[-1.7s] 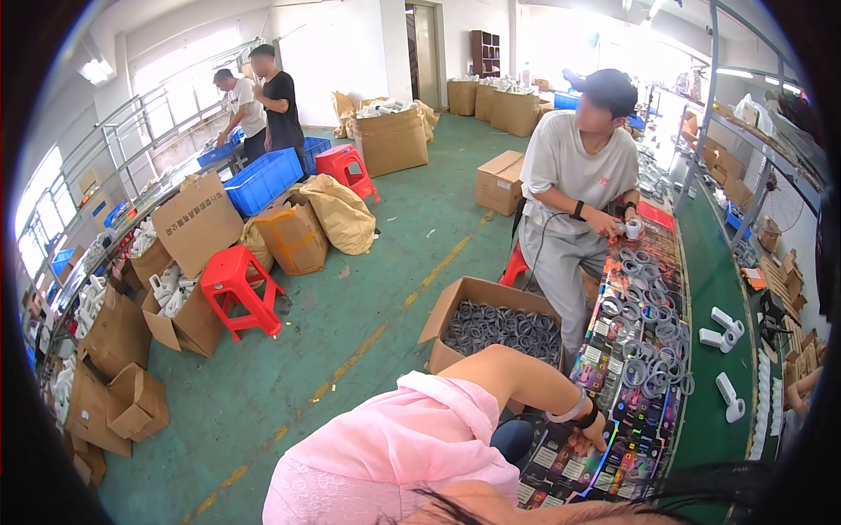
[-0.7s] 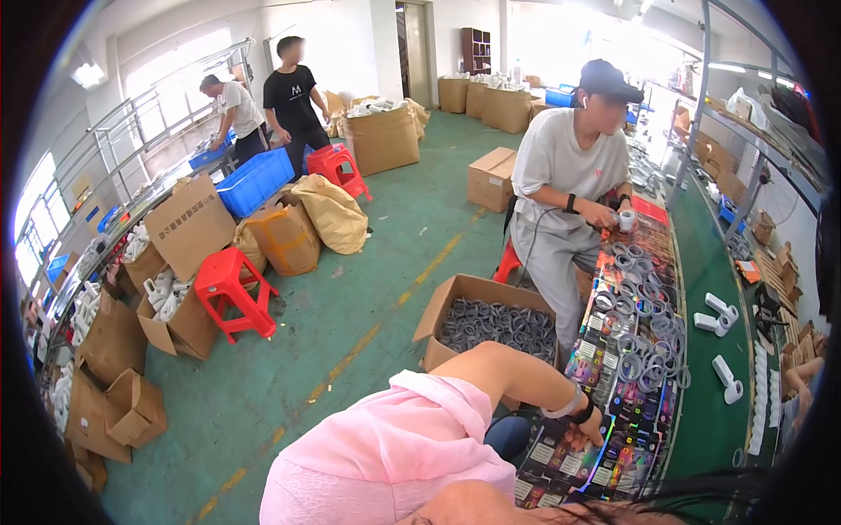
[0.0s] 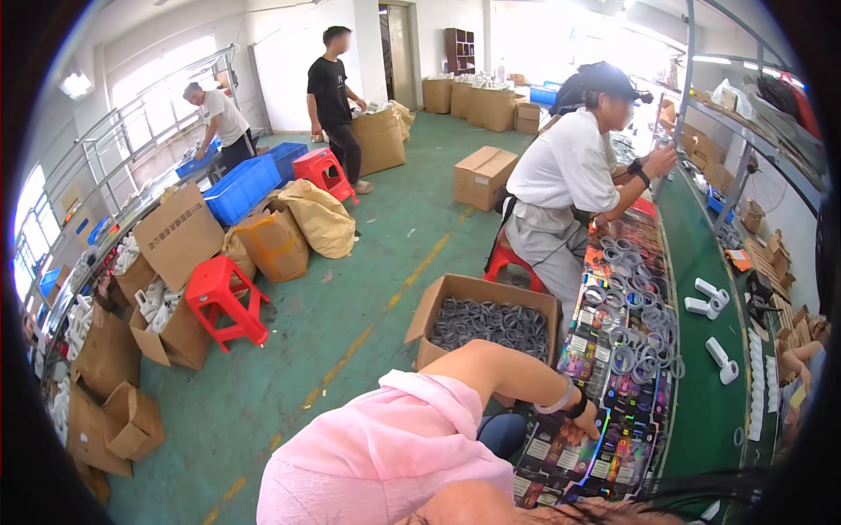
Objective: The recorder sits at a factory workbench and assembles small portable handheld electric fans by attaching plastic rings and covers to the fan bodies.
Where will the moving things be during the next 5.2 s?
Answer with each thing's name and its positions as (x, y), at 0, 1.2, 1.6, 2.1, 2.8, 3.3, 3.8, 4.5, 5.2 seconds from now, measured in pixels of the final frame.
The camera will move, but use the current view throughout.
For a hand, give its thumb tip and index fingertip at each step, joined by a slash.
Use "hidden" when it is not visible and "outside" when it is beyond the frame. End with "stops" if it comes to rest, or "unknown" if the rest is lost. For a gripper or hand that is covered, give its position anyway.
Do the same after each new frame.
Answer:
right hand: (601, 502)/(581, 510) (597, 503)/(580, 510) (599, 503)/(579, 508) (599, 501)/(580, 510) (599, 500)/(580, 511) (598, 502)/(578, 513) (597, 499)/(579, 509) (596, 488)/(581, 492) (590, 483)/(578, 486)

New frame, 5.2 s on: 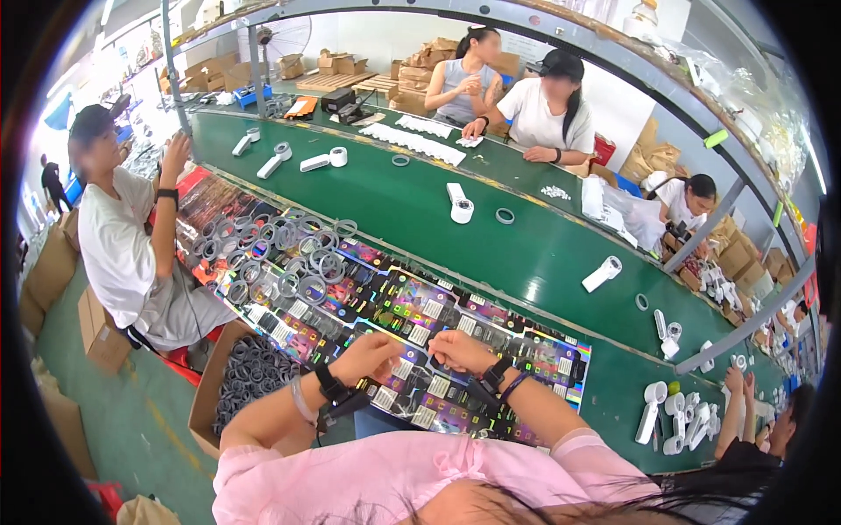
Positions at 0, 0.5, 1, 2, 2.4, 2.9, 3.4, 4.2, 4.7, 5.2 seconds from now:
gray plastic ring: (505, 215) (505, 215) (505, 215) (505, 215) (492, 206) (391, 142) (367, 157) hidden hidden (359, 128)
gray plastic ring: (399, 160) (399, 160) (399, 160) (399, 160) (399, 160) (399, 160) (399, 160) (399, 160) (399, 160) (363, 148)
left hand: (400, 344)/(402, 353) (461, 255)/(457, 259) (500, 272)/(498, 271) (536, 243)/(521, 233) (473, 215)/(472, 213) (397, 157)/(395, 159) (366, 169)/(367, 170) (564, 125)/(557, 120) (361, 114)/(358, 114) (354, 140)/(354, 141)
right hand: (433, 343)/(434, 354) (439, 353)/(434, 357) (437, 361)/(430, 363) (436, 348)/(425, 346) (443, 342)/(434, 342) (447, 350)/(436, 337) (444, 350)/(437, 352) (439, 350)/(439, 347) (463, 397)/(459, 362) (480, 413)/(474, 396)

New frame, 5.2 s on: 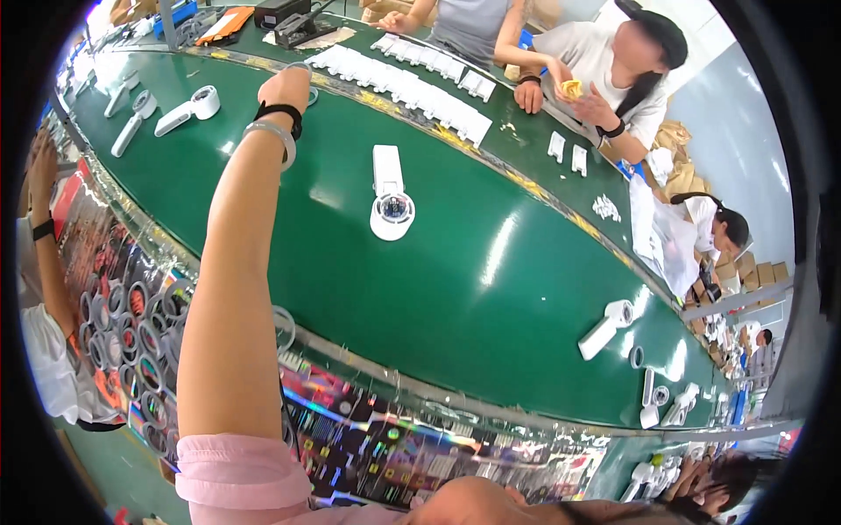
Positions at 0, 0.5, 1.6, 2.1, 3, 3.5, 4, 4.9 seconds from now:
gray plastic ring: (636, 357) (636, 357) (636, 357) (636, 357) (597, 325) (531, 348) (308, 450) (308, 450)
white handheld fan body: (648, 399) (648, 399) (648, 399) (648, 399) (648, 399) (648, 399) (648, 399) (612, 361)
left hand: (294, 82)/(295, 82) (321, 111)/(319, 112) (178, 316)/(167, 310) (174, 293)/(174, 277) (558, 427)/(558, 422) (569, 425)/(570, 423) (557, 400)/(557, 392) (566, 427)/(570, 424)
right hand: (482, 521)/(476, 505) (451, 475)/(434, 459) (470, 516)/(467, 499) (520, 491)/(529, 473) (594, 353)/(601, 335) (545, 375)/(544, 367) (400, 458)/(375, 426) (607, 379)/(625, 356)

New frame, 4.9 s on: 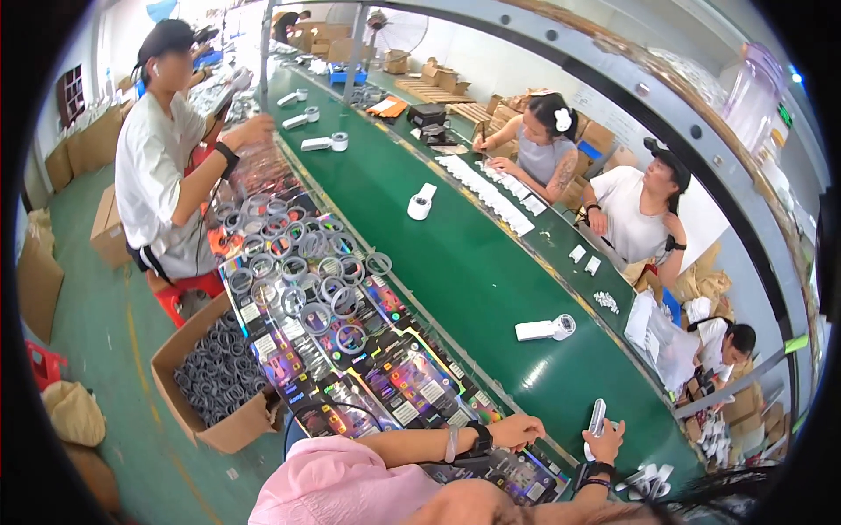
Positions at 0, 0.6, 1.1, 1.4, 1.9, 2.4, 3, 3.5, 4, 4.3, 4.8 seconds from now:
white handheld fan body: (595, 427) (603, 430) (526, 438) (533, 440) (533, 440) (533, 437) (534, 439) (538, 443) (527, 439) (521, 435) (532, 438)
left hand: (537, 435)/(542, 438) (538, 430)/(542, 432) (534, 413)/(544, 418) (539, 418)/(547, 421) (541, 420)/(551, 420) (539, 416)/(549, 418) (542, 420)/(553, 422) (543, 427)/(552, 428) (533, 420)/(538, 423) (529, 417)/(535, 420) (541, 420)/(551, 423)
right hand: (587, 438)/(608, 421) (597, 441)/(603, 425) (519, 462)/(533, 430) (539, 459)/(545, 429) (537, 459)/(545, 431) unknown

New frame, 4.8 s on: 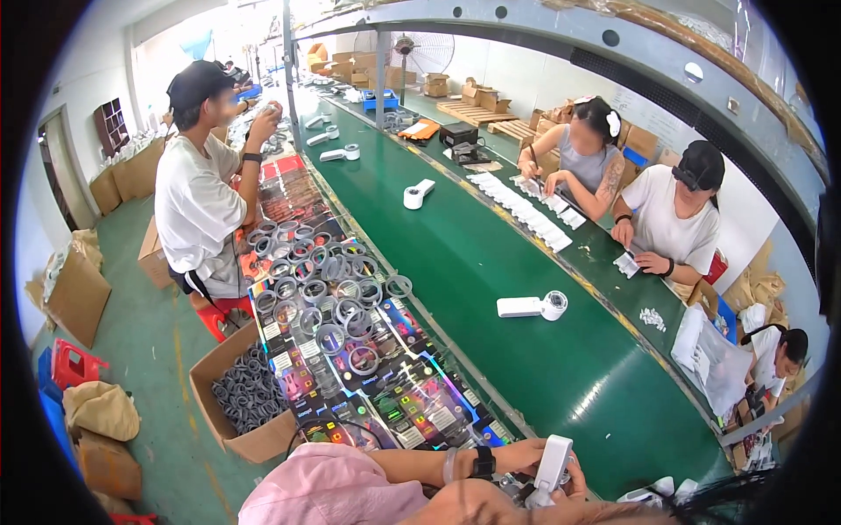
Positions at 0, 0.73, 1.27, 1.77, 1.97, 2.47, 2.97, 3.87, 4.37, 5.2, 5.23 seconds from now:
white handheld fan body: (551, 470) (551, 467) (563, 493) outside outside outside (501, 514) outside outside outside outside
round white fan head insert: hidden (573, 468) (549, 501) outside outside outside outside outside outside (490, 521) (485, 524)
left hand: (560, 452)/(573, 455) (540, 464)/(553, 454) (541, 473)/(547, 466) (495, 483)/(504, 454) (481, 499)/(499, 480) outside outside/(497, 480) outside/(486, 482) outside/(483, 492) outside/(477, 504) outside/(477, 505)
right hand: (551, 492)/(565, 462) (545, 494)/(562, 463) (587, 496)/(568, 469) outside/(521, 506) outside/(492, 519) outside outside outside/(549, 499) (529, 503)/(507, 487) (513, 497)/(493, 490) (508, 504)/(491, 492)

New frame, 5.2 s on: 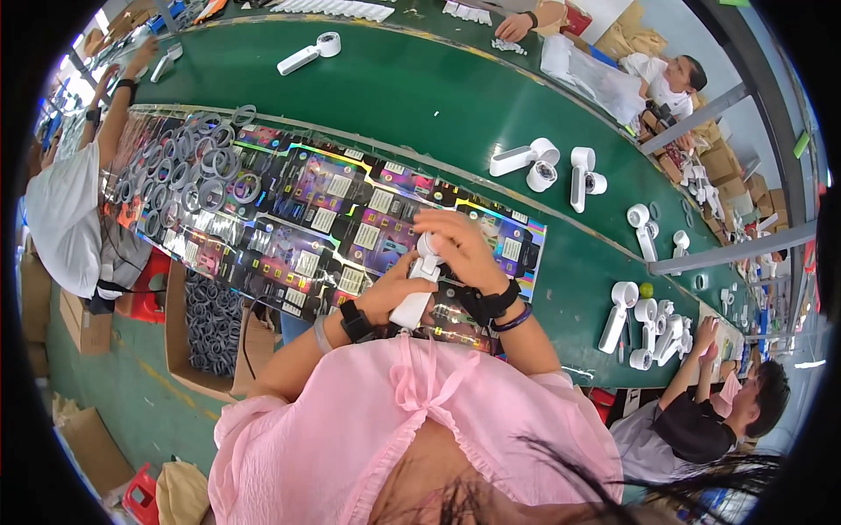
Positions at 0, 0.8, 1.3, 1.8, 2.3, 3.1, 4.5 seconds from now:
white handheld fan body: (419, 282) (411, 278) (422, 295) (429, 280) (418, 187) (324, 78) (324, 78)
round white fan head insert: (434, 244) hidden hidden hidden (441, 164) (328, 58) (328, 58)
white handheld fan body: (523, 157) (523, 157) (523, 157) (523, 157) (523, 157) (523, 157) (462, 251)
round white fan head insert: (541, 176) (541, 176) (541, 176) (541, 176) (541, 176) (541, 176) (474, 231)
left hand: (434, 288)/(430, 258) (437, 285)/(428, 245) (451, 283)/(442, 251) (451, 283)/(437, 242) (404, 199)/(405, 199) (450, 136)/(446, 117) (451, 255)/(441, 212)
right hand: (447, 225)/(427, 228) (423, 228)/(419, 220) (440, 226)/(438, 231) (452, 214)/(444, 219) (483, 201)/(467, 201) (465, 205)/(458, 202) (487, 214)/(472, 196)

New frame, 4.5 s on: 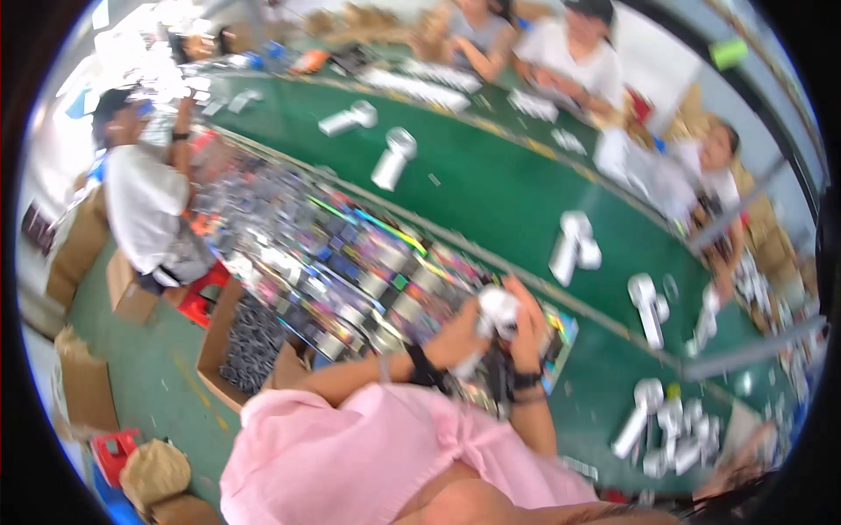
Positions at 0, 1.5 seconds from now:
white handheld fan body: (481, 331) (485, 351)
left hand: (484, 339)/(484, 299) (482, 359)/(489, 321)
right hand: (521, 306)/(511, 288) (519, 300)/(499, 309)

